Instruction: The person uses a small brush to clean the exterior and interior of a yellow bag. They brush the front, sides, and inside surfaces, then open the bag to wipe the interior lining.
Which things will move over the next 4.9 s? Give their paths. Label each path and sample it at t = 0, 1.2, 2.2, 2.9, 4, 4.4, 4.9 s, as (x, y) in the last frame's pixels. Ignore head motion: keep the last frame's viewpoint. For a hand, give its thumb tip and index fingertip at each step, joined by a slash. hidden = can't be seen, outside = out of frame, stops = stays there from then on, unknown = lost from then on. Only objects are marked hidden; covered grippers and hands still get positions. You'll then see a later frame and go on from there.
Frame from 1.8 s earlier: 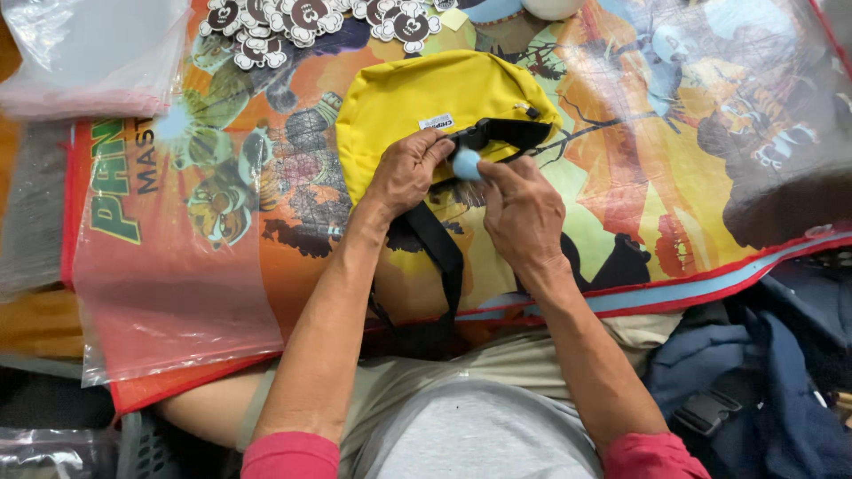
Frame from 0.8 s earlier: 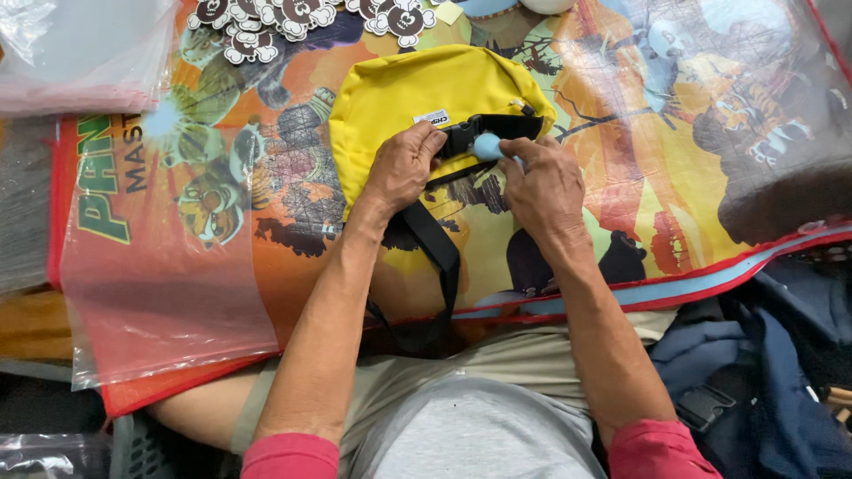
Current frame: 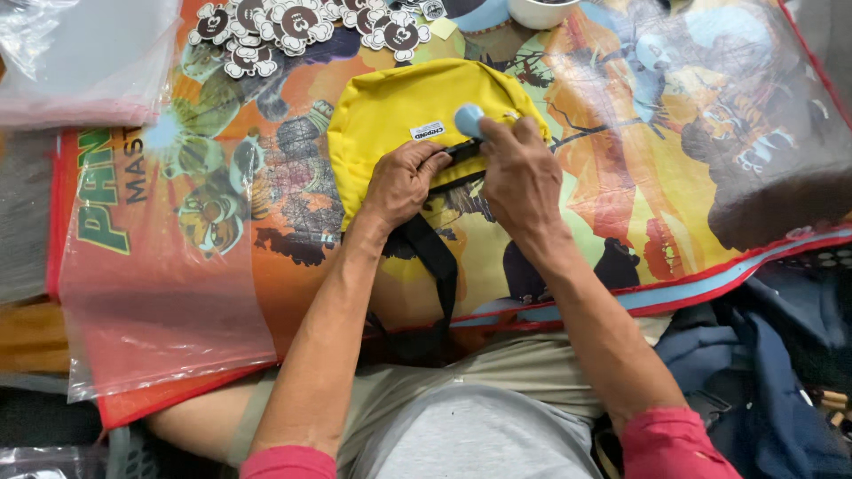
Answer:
small light blue brush: (477, 126) (468, 165) (455, 168) (492, 158) (498, 147) (512, 150) (488, 126)
left hand: (447, 153)/(453, 150) (438, 136)/(436, 160) (430, 132)/(434, 159) (432, 128)/(432, 161) (456, 173)/(451, 153) (458, 176)/(453, 159) (456, 178)/(449, 151)
right hand: (491, 140)/(481, 126) (483, 179)/(473, 164) (470, 187)/(460, 172) (501, 175)/(500, 158) (512, 160)/(507, 141) (524, 163)/(518, 147) (481, 144)/(485, 124)

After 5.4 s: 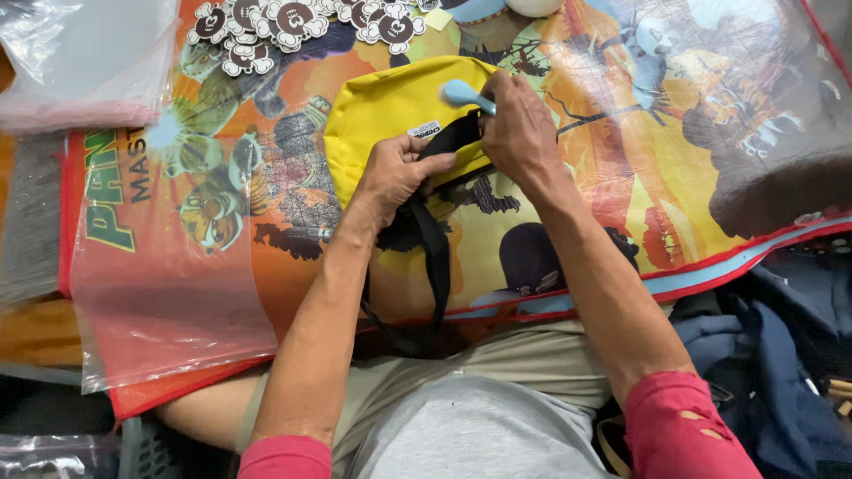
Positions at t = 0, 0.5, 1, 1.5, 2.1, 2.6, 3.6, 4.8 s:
small light blue brush: (477, 100) (481, 101) (405, 152) (402, 161) (419, 127) (472, 94) (490, 96) (419, 143)
left hand: (456, 159)/(442, 156) (384, 157)/(379, 145) (380, 161)/(379, 149) (379, 160)/(379, 149) (385, 159)/(375, 152) (381, 158)/(376, 153) (385, 165)/(381, 157) (394, 166)/(386, 158)
right hand: (490, 115)/(491, 104) (486, 117)/(492, 107) (421, 169)/(412, 154) (419, 175)/(407, 166) (423, 138)/(421, 121) (477, 113)/(484, 81) (503, 112)/(495, 100) (435, 151)/(423, 144)

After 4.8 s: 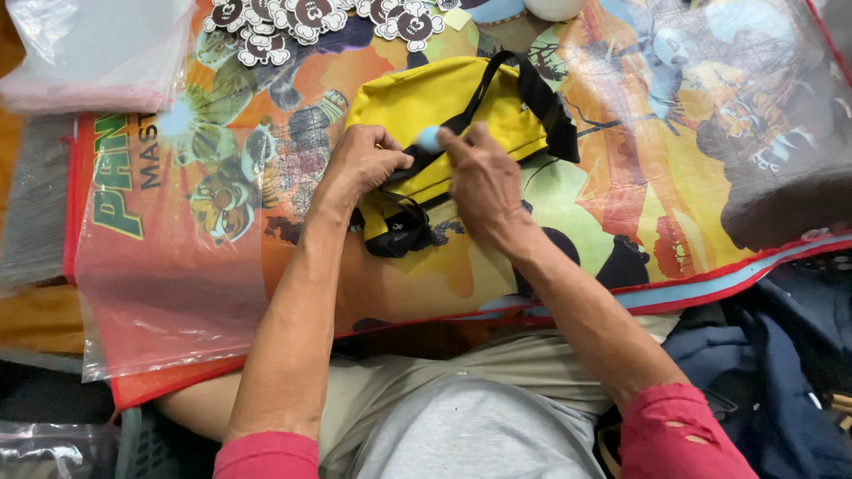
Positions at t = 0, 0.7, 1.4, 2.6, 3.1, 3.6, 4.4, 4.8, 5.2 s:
small light blue brush: (438, 142) (426, 127) (484, 95) (482, 99) (447, 129) (439, 136) (437, 141) (432, 153) (421, 136)
left hand: (410, 165)/(402, 156) (419, 157)/(406, 152) (393, 167)/(373, 144) (393, 170)/(387, 156) (382, 171)/(379, 161) (436, 221)/(381, 146) (391, 174)/(406, 171) (389, 175)/(403, 155) (387, 185)/(412, 168)
right hand: (453, 151)/(441, 144) (433, 145)/(430, 126) (482, 113)/(493, 98) (492, 110)/(489, 100) (461, 137)/(452, 129) (457, 141)/(444, 136) (461, 154)/(441, 135) (455, 163)/(431, 143) (434, 144)/(419, 127)

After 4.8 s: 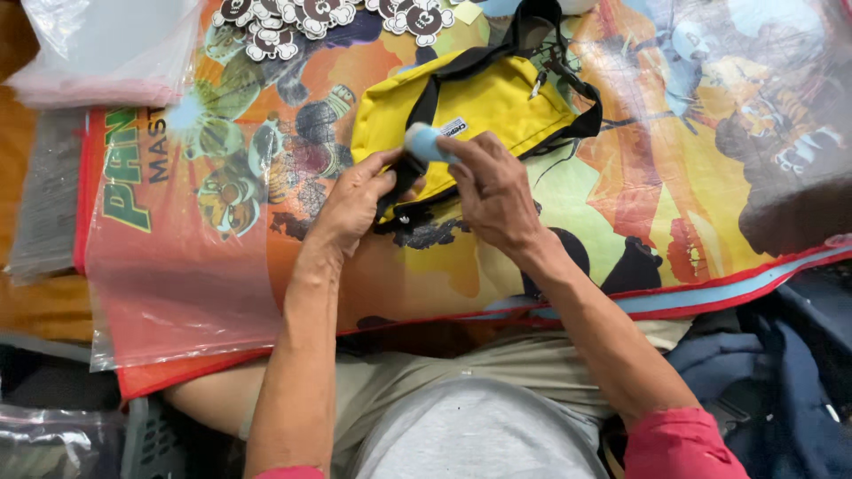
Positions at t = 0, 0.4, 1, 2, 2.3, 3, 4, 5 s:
yellow waist bag with black strap: (459, 120) (458, 122) (454, 125) (453, 128) (463, 125) (458, 129) (446, 141) (440, 142)
small light blue brush: (438, 150) (427, 133) (464, 93) (500, 94) (450, 129) (478, 106) (489, 90) (529, 67)
left hand: (395, 172)/(410, 152) (393, 182)/(418, 165) (394, 154)/(388, 153) (395, 155)/(397, 150) (387, 158)/(394, 147) (438, 133)/(438, 120) (460, 115)/(401, 133) (391, 138)/(406, 151)
right hand: (462, 161)/(438, 140) (441, 141)/(426, 123) (477, 100)/(472, 97) (513, 106)/(499, 100) (472, 144)/(456, 133) (495, 123)/(484, 109) (502, 107)/(493, 94) (529, 92)/(539, 63)

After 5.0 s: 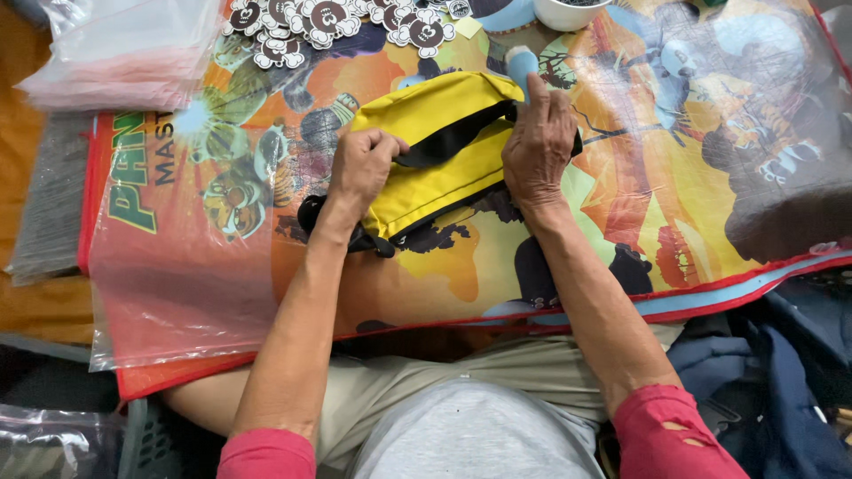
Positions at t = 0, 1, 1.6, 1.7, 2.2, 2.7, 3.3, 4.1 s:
small light blue brush: (527, 80) (422, 139) (443, 145) (464, 141) (592, 106) (616, 111) (625, 110) (642, 120)
left hand: (395, 144)/(409, 157) (388, 145)/(394, 140) (394, 152)/(394, 149) (394, 152)/(395, 149) (399, 143)/(401, 120) (454, 154)/(435, 111) (470, 210)/(461, 128) (438, 133)/(422, 116)
right hand: (527, 103)/(536, 76) (441, 155)/(424, 139) (450, 168)/(437, 148) (471, 162)/(460, 144) (599, 127)/(612, 91) (623, 131)/(623, 119) (632, 120)/(649, 92) (567, 130)/(551, 130)

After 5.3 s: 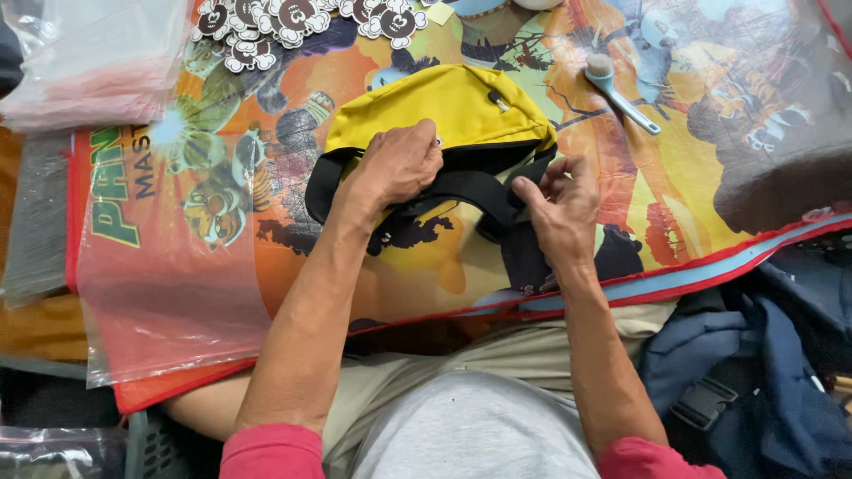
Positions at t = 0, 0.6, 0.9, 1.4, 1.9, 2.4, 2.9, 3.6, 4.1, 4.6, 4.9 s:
yellow waist bag with black strap: (437, 133) (422, 133) (421, 128) (422, 121) (422, 117) (422, 122) (419, 110) (417, 101) (421, 105) (438, 116) (438, 115)
left hand: (433, 150)/(424, 153) (435, 172)/(434, 164) (418, 185)/(439, 161) (446, 169)/(437, 158) (426, 189)/(438, 148) (415, 171)/(431, 157) (395, 155)/(404, 145) (397, 145)/(410, 129) (369, 172)/(385, 130) (381, 178)/(393, 162) (386, 169)/(393, 166)
right hand: (519, 176)/(548, 171) (499, 152)/(524, 114) (503, 138)/(507, 125) (484, 150)/(482, 119) (486, 147)/(494, 124) (502, 144)/(499, 129) (459, 147)/(488, 148) (439, 159)/(432, 146) (427, 152)/(436, 145) (451, 162)/(468, 169) (441, 180)/(453, 161)

